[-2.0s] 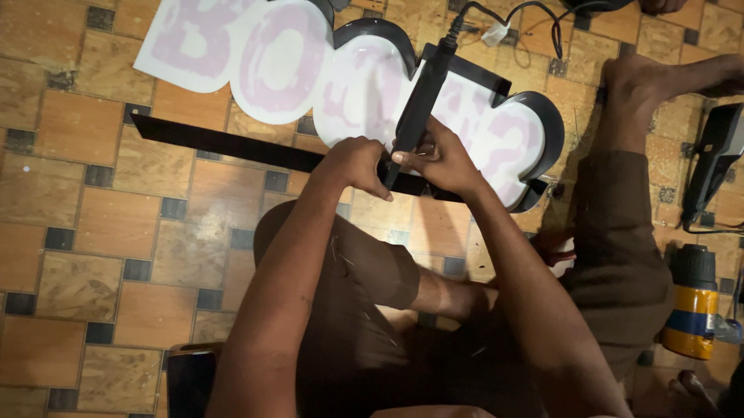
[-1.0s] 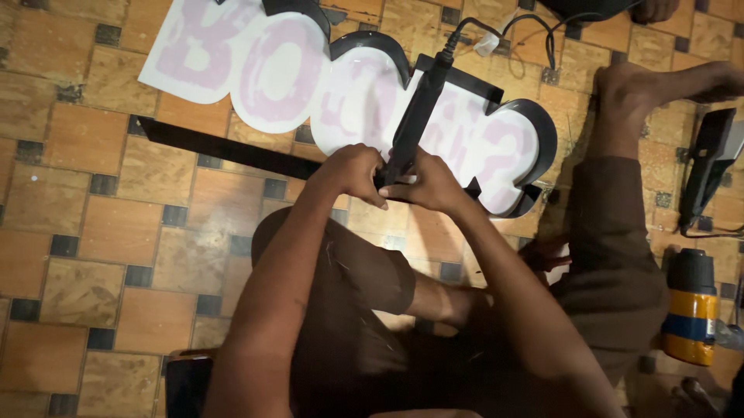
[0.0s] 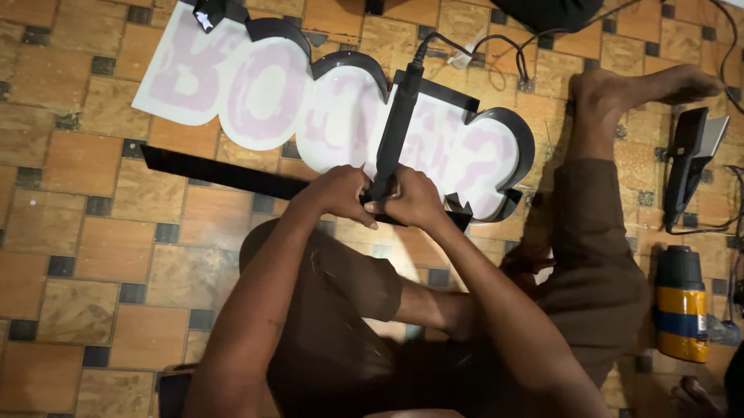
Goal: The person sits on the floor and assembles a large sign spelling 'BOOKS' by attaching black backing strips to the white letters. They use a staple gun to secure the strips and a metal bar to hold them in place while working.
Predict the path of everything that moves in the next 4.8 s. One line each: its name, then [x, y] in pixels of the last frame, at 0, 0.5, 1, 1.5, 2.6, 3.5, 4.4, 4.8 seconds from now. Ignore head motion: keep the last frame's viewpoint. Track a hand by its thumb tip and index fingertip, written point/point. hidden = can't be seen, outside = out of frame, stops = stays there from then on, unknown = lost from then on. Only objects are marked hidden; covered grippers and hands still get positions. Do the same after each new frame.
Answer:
long glossy black plastic strip: [305, 190] [325, 173] [344, 179] [341, 191] [339, 193] stops
slim black corded hair straightener: [398, 128] [417, 113] [439, 116] [430, 123] [432, 136] stops
left hand: [368, 230]/[359, 208] [333, 216]/[325, 204] [396, 210]/[392, 211] [395, 211]/[397, 211] [382, 208]/[383, 233] [375, 211]/[384, 229] [376, 207]/[385, 223] [378, 210]/[384, 222]
right hand: [370, 210]/[384, 188] [383, 191]/[396, 176] [404, 190]/[407, 178] [400, 192]/[411, 186] [419, 199]/[420, 192] [414, 201]/[413, 192] stops

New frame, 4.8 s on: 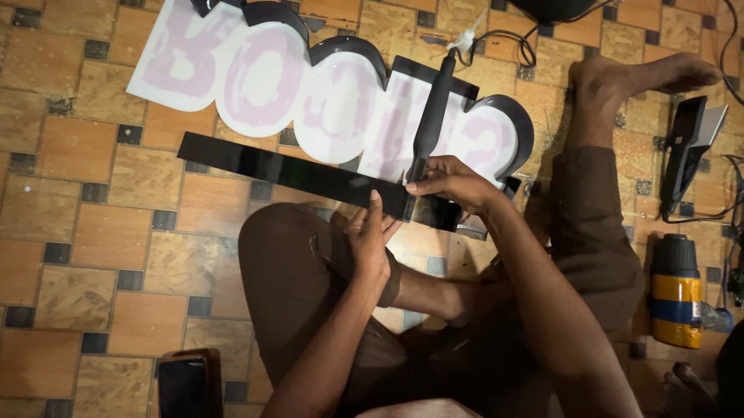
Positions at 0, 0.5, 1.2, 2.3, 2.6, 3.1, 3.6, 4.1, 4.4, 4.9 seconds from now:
long glossy black plastic strip: [332, 182] [337, 184] [343, 185] [345, 186] [348, 184] [361, 187] [363, 184] [362, 182] stops
left hand: [375, 197]/[382, 209] [375, 197]/[381, 210] [397, 214]/[397, 202] [403, 212]/[399, 209] [398, 209]/[383, 213] [402, 215]/[392, 211] stops

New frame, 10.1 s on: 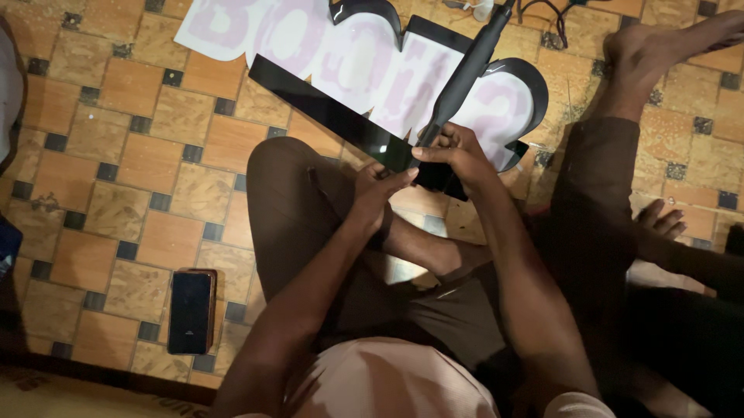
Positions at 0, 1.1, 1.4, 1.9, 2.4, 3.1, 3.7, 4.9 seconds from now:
long glossy black plastic strip: [362, 132] [336, 75] [328, 75] [317, 73] [317, 73] [309, 77] [327, 83] [335, 79]
slim black corded hair straightener: [458, 87] [407, 83] [401, 94] [381, 108] [407, 104] [560, 64] [513, 102] [572, 120]
left hand: [412, 172]/[407, 165] [363, 89]/[360, 99] [352, 94]/[347, 93] [340, 92]/[338, 88] [345, 92]/[343, 86] [341, 88]/[339, 87] [353, 85]/[344, 91] [342, 104]/[341, 78]
right hand: [417, 154]/[421, 141] [375, 140]/[387, 110] [366, 138]/[382, 108] [354, 137]/[365, 118] [358, 142]/[368, 116] [512, 127]/[508, 127] [464, 166]/[474, 159] [525, 174]/[552, 190]

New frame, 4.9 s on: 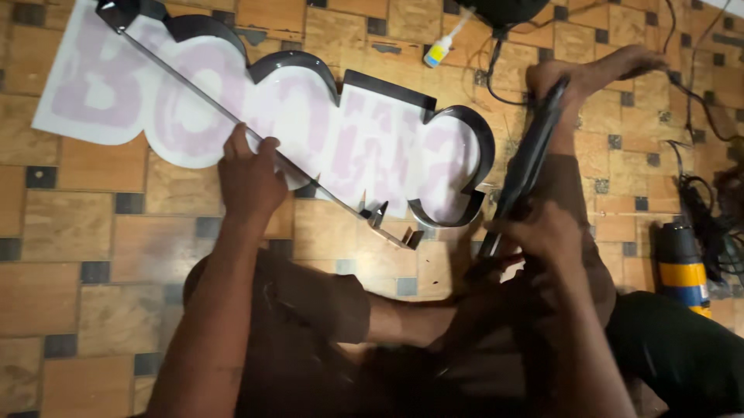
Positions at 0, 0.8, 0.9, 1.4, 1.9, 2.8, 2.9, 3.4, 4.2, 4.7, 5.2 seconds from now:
long glossy black plastic strip: [267, 144] [265, 147] [271, 149] [257, 140] [264, 139] [270, 145] [269, 144] [261, 147] [338, 121] [339, 129] [340, 134]
slim black corded hair straightener: [523, 168] [487, 222] [477, 225] [471, 231] stops
left hand: [281, 170]/[276, 142] [277, 164]/[275, 143] [274, 158]/[276, 144] [259, 149]/[236, 116] [303, 180]/[263, 140] [310, 185]/[282, 165] [308, 184]/[284, 168] [302, 190]/[270, 168] [338, 167]/[330, 147] [340, 182]/[321, 170] [340, 181]/[320, 177]
right hand: [489, 226]/[513, 234] [466, 251]/[488, 242] [457, 241]/[490, 234] [350, 227]/[351, 199] [344, 216]/[332, 205] [343, 230]/[333, 225] [341, 231]/[332, 225] [344, 232]/[332, 225] [350, 202]/[340, 197] [353, 209]/[341, 200] [352, 213]/[340, 202]

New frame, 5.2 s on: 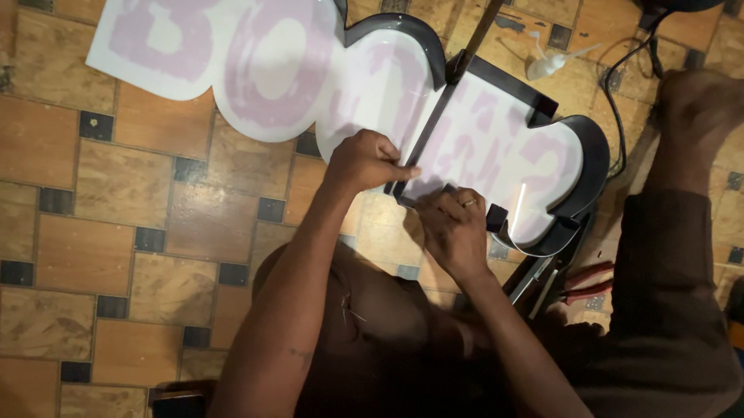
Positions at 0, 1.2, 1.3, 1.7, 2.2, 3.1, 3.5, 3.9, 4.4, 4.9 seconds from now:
right hand: [427, 218]/[418, 205] [439, 229]/[460, 191] [439, 230]/[461, 193] [438, 234]/[462, 194] [437, 234]/[461, 193] [436, 235]/[466, 188] [397, 204]/[427, 191] [394, 191]/[409, 193] [394, 192]/[408, 193] [396, 201]/[419, 185]

